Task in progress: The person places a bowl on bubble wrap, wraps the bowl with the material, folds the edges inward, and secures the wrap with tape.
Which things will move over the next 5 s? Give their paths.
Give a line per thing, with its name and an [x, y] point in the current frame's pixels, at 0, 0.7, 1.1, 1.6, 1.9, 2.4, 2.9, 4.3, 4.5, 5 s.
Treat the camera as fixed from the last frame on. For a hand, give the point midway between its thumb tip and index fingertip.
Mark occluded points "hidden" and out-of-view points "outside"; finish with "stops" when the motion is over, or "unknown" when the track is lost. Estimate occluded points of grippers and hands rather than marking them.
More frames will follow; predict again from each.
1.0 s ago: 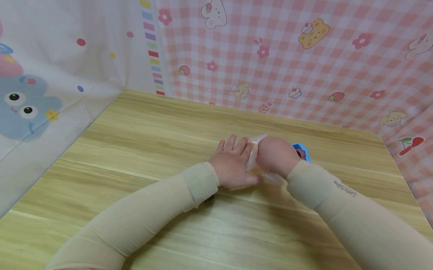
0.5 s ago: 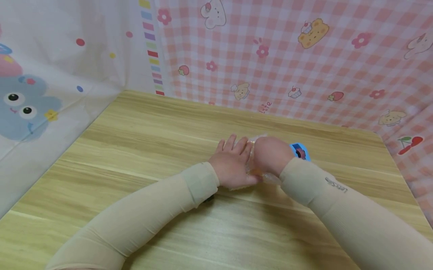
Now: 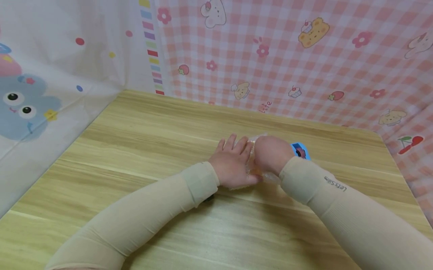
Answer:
right hand: [255, 161] [259, 159] [260, 155] [259, 163] [258, 164] [258, 165] [258, 165] [259, 150] stops

